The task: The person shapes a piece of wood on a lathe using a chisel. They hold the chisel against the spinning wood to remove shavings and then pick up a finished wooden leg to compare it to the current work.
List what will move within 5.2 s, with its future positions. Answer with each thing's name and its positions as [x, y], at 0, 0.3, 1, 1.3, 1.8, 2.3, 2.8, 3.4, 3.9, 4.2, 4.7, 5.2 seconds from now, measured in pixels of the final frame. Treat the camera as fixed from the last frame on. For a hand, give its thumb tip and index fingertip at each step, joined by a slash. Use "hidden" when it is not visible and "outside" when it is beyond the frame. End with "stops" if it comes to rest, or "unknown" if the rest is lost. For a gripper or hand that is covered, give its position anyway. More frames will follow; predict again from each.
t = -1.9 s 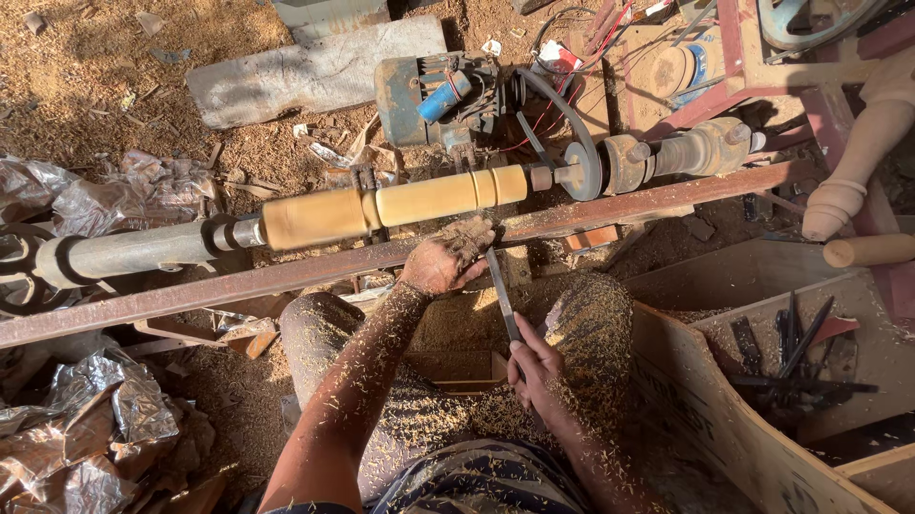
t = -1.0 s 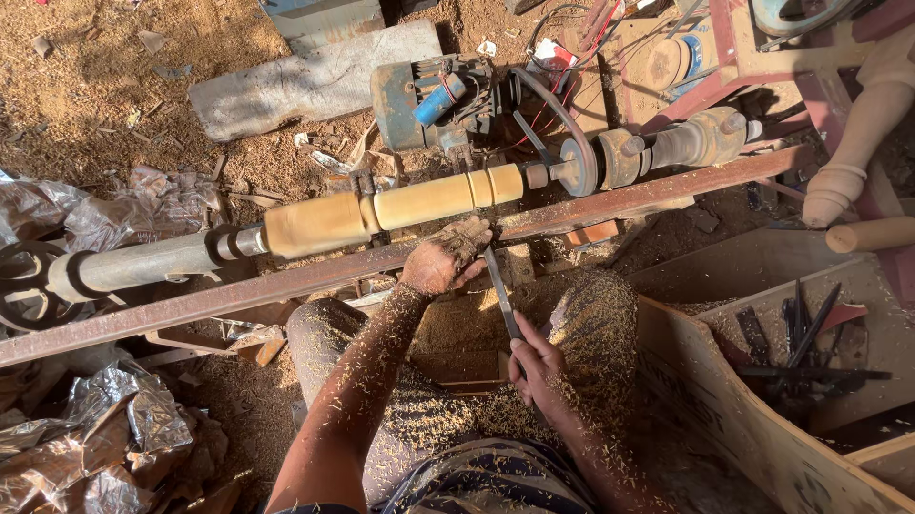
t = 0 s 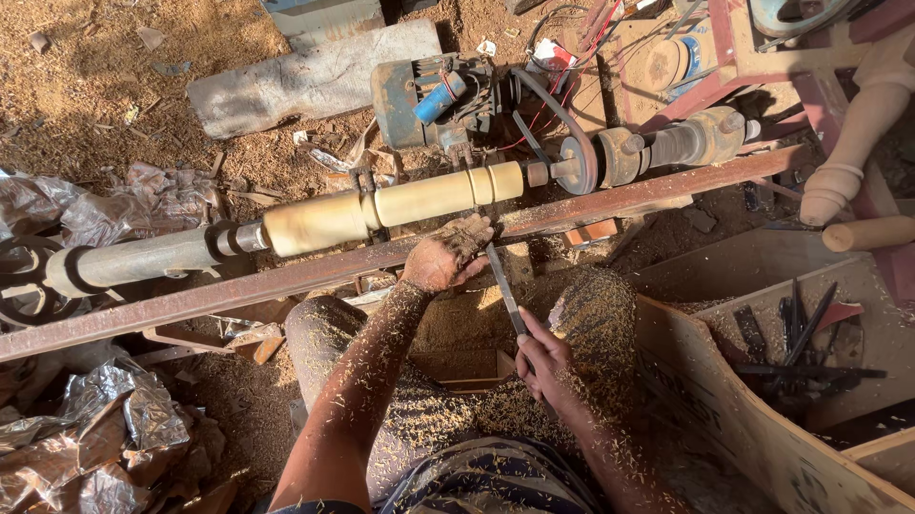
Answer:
narrow pointed metal chisel: [505, 291] [509, 290] [506, 288] [505, 290] [499, 293] [496, 292] [503, 289] [504, 286] [514, 294] [629, 283] [774, 315] [782, 323]
left hand: [486, 260]/[489, 230] [487, 261]/[489, 232] [481, 261]/[486, 230] [484, 262]/[487, 229] [479, 260]/[487, 230] [479, 259]/[485, 226] [483, 256]/[486, 226] [483, 256]/[488, 225] [477, 252]/[488, 222] [466, 277]/[482, 262] [518, 317]/[536, 289] [514, 345]/[527, 313]
right hand: [522, 341]/[523, 309] [530, 339]/[528, 308] [523, 339]/[522, 307] [522, 341]/[521, 307] [511, 342]/[512, 309] [509, 343]/[512, 310] [519, 339]/[521, 305] [514, 336]/[516, 303] [526, 341]/[525, 309] [605, 339]/[608, 306] [653, 341]/[667, 316] [821, 324]/[810, 326]

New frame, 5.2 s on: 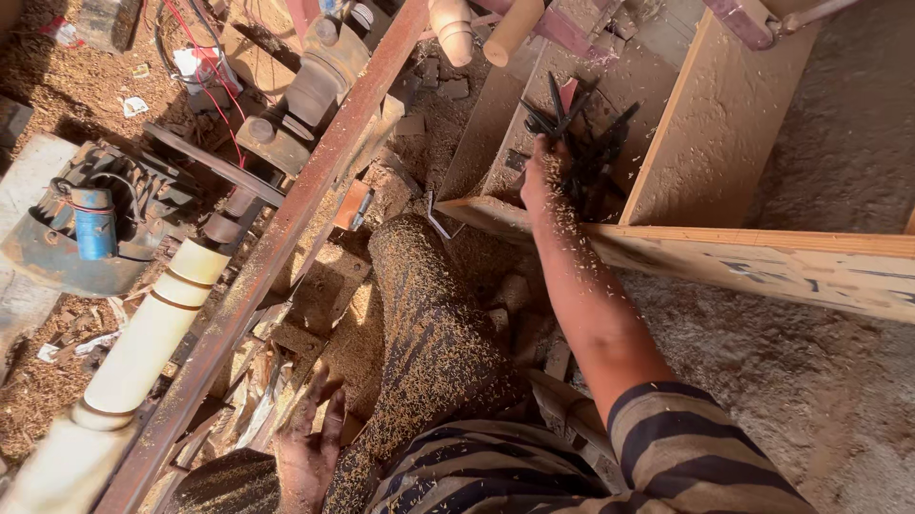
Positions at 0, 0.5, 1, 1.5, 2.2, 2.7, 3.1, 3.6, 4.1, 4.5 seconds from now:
narrow pointed metal chisel: [411, 245] [425, 242] [439, 240] stops
wide flat metal chisel: [603, 138] [568, 158] [532, 179] [292, 317] [314, 370] [326, 356] [311, 362] [306, 374] [303, 373] [298, 376]
left hand: [340, 405]/[326, 369] [313, 429]/[306, 399] [336, 437]/[322, 391] [271, 410]/[235, 372] [239, 382]/[222, 353] [258, 363]/[231, 334] [255, 366]/[215, 343] [251, 372]/[221, 344] [257, 359]/[232, 330] [252, 355]/[233, 325]
right hand: [543, 137]/[542, 143] [526, 156]/[538, 148] [511, 201]/[519, 185] [360, 352]/[348, 324] [369, 390]/[348, 358] [375, 386]/[355, 357] [363, 387]/[343, 358] [358, 406]/[342, 375] [355, 411]/[343, 375] [348, 420]/[337, 383]

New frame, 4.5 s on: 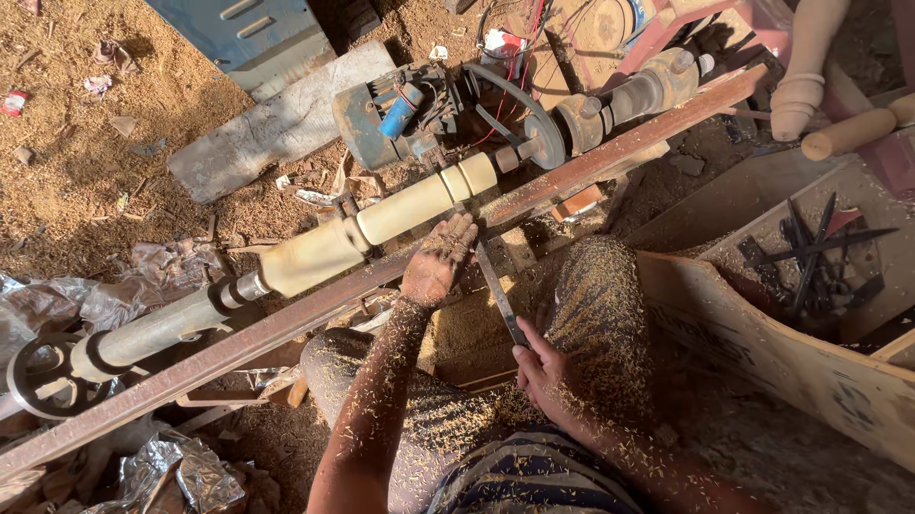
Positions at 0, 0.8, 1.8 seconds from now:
wide flat metal chisel: [497, 293] [516, 290] [540, 268]
right hand: [517, 353]/[519, 320] [546, 340]/[541, 309] [585, 306]/[573, 278]

